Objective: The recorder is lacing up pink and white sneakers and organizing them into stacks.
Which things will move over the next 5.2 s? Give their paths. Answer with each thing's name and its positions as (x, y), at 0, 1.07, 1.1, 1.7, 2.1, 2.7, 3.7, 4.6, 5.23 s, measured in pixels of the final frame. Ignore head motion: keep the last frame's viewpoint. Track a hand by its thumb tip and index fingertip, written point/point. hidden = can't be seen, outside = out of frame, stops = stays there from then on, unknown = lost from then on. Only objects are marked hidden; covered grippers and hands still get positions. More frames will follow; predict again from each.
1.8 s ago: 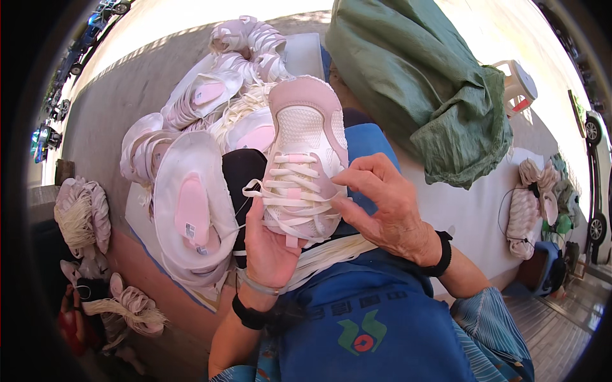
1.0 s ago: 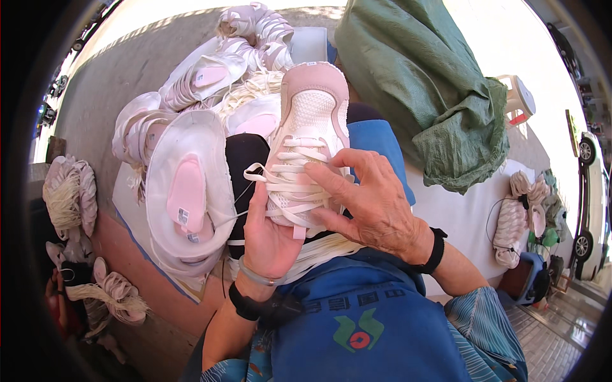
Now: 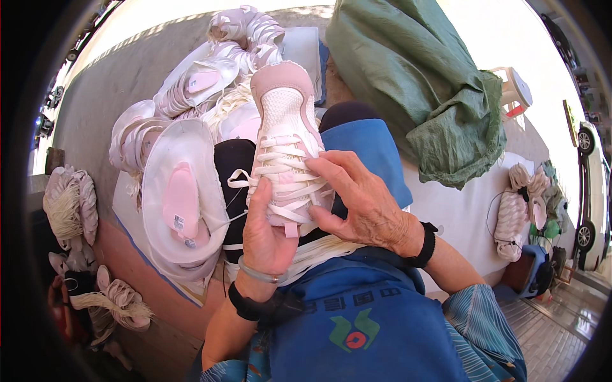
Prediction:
pink and white laced sneaker upper: (289, 148) (299, 151) stops
left hand: (259, 178)/(282, 159) (263, 184)/(282, 165) (262, 184)/(281, 165) (251, 191)/(277, 167) (242, 191)/(277, 166) (254, 187)/(281, 165) stops
right hand: (315, 212)/(312, 163) (345, 190)/(351, 184) (344, 191)/(350, 185) (358, 213)/(358, 198) outside (315, 201)/(315, 184) (318, 188)/(319, 178) (311, 197)/(298, 179) (314, 204)/(300, 184)

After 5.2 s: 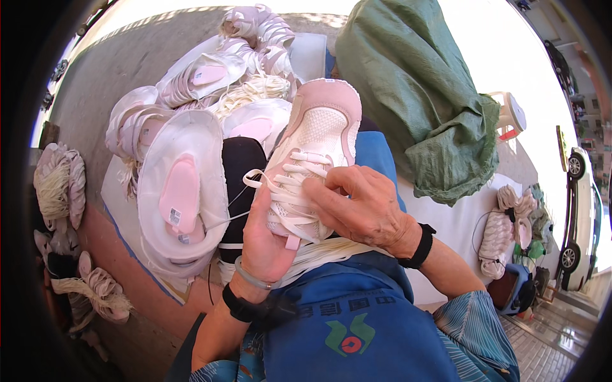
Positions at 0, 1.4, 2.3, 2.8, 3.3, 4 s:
pink and white laced sneaker upper: (311, 155) (311, 161) (305, 162) (297, 167) (290, 168) (291, 164)
left hand: (260, 184)/(289, 163) (243, 189)/(280, 170) (238, 192)/(275, 173) (236, 195)/(269, 175) (234, 190)/(263, 172) (249, 186)/(263, 186)
right hand: (320, 208)/(311, 187) outside/(324, 354) outside outside outside unknown

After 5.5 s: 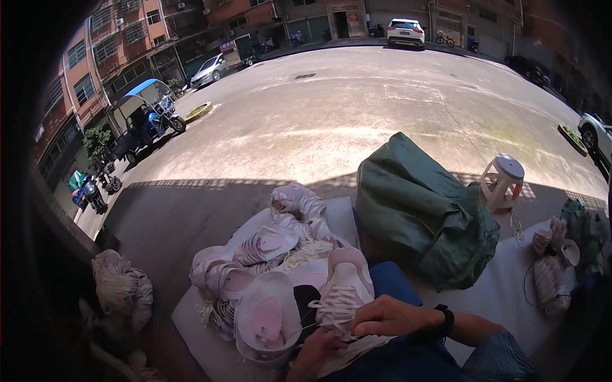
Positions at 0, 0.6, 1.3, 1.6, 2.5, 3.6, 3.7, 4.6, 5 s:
pink and white laced sneaker upper: (344, 291) (345, 293) (348, 291) (331, 290) (315, 288) (301, 293) (298, 290) (253, 277) (248, 293)
stack of pink and white shoe uppers: (267, 320) (267, 320) (267, 320) (267, 320) (267, 320) (252, 337) (248, 329) (241, 310) (243, 320)
white tying lace: hidden hidden hidden hidden (247, 352) (226, 353) (217, 340) (236, 320) hidden
left hand: (331, 333)/(337, 326) (351, 345)/(344, 329) (359, 343)/(350, 331) (340, 336)/(333, 323) (228, 342)/(219, 337) (228, 360)/(228, 352) (219, 347)/(219, 339) (238, 329)/(238, 321) (229, 340)/(226, 334)
right hand: (357, 332)/(352, 334) (368, 292)/(369, 282) (365, 300)/(362, 302) (356, 292)/(346, 292) (325, 316)/(322, 312) (307, 312)/(304, 305) (306, 301)/(302, 297) (256, 293)/(272, 283) (262, 313)/(257, 299)

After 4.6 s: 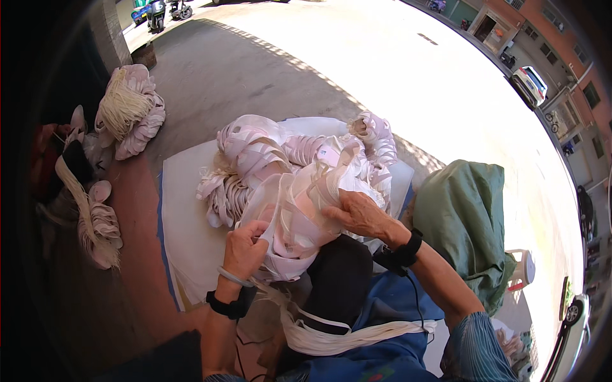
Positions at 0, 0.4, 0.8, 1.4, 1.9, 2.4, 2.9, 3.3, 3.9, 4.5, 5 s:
pink and white laced sneaker upper: (328, 191) (306, 203) (307, 208) (318, 203) (310, 187) (298, 191) (275, 189) hidden hidden hidden hidden
stack of pink and white shoe uppers: (290, 222) (276, 230) (282, 233) (292, 218) (295, 203) (288, 203) (273, 207) (276, 204) (283, 195) (283, 212) (302, 180)
stack of pink and white shoe uppers: (348, 195) (348, 195) (348, 195) (348, 195) (348, 195) (348, 195) (348, 195) (348, 195) (348, 195) (346, 194) (375, 161)
white tying lace: (271, 227) hidden hidden hidden hidden (326, 220) (318, 211) (322, 211) (332, 214) (308, 189) (331, 173)
left hand: (263, 238)/(269, 228) (239, 241)/(237, 231) (243, 248)/(256, 244) (261, 215)/(265, 210) (282, 248)/(255, 204) (295, 238)/(300, 215) (261, 226)/(260, 208) (269, 228)/(276, 205) (319, 220)/(318, 209) (292, 177)/(285, 184) (309, 176)/(291, 190)
right hand: (324, 214)/(342, 212) (311, 239)/(308, 215) (314, 233)/(315, 210) (328, 225)/(332, 204) (341, 199)/(335, 196) (334, 230)/(328, 216) (340, 221)/(335, 199) (413, 243)/(414, 229) (414, 265)/(418, 254) (410, 266)/(413, 255) (420, 249)/(421, 238)

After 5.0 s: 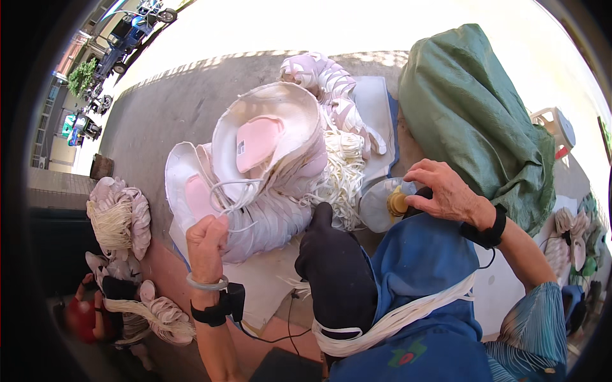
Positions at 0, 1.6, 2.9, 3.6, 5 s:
stack of pink and white shoe uppers: (229, 210) (224, 233) (229, 246) stops
stack of pink and white shoe uppers: (273, 141) (361, 165) stops
white tying lace: (232, 199) (317, 218) (310, 221) (332, 196) (309, 202)
left hand: (213, 220)/(209, 246) (310, 223)/(309, 219) (319, 232)/(313, 223) (342, 211)/(339, 208) (320, 215)/(325, 215)
right hand: (407, 202)/(405, 183) (323, 213)/(319, 215) (318, 220)/(321, 222) (327, 149)/(330, 154) (310, 192)/(312, 200)

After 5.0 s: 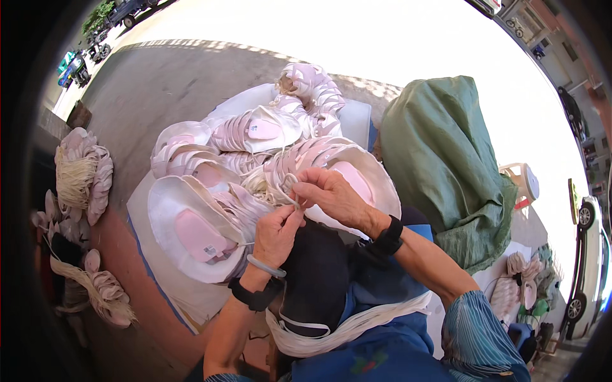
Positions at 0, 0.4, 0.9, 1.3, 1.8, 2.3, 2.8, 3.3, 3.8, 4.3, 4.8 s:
stack of pink and white shoe uppers: (203, 227) (203, 227) (203, 227) (203, 227) (229, 198) (237, 190) (230, 192) (236, 195) (249, 190) stops
stack of pink and white shoe uppers: (339, 175) (339, 175) (339, 175) (339, 175) (334, 188) (334, 185) (338, 178) (350, 177) (343, 174) (332, 175) (325, 175)
white tying lace: (293, 196) (293, 201) (288, 186) (288, 180) (291, 209) (292, 210) (276, 206) (293, 171) (299, 193) (298, 193) (285, 173)
left hand: (298, 211)/(301, 213) (302, 208)/(301, 209) (287, 200)/(294, 202) (278, 190)/(294, 192) (223, 209)/(231, 210) (242, 200)/(252, 200) (251, 202)/(262, 199) (287, 190)/(289, 183) (309, 216)/(306, 209) (303, 206)/(308, 209) (307, 208)/(306, 209)
right hand: (298, 186)/(297, 194) (296, 194)/(300, 196) (301, 182)/(298, 188) (309, 169)/(304, 179) (344, 181)/(346, 190) (340, 233)/(342, 233) (298, 210)/(299, 220) (301, 216)/(304, 214) (308, 203)/(305, 211) (297, 200)/(294, 207) (273, 197)/(270, 158)

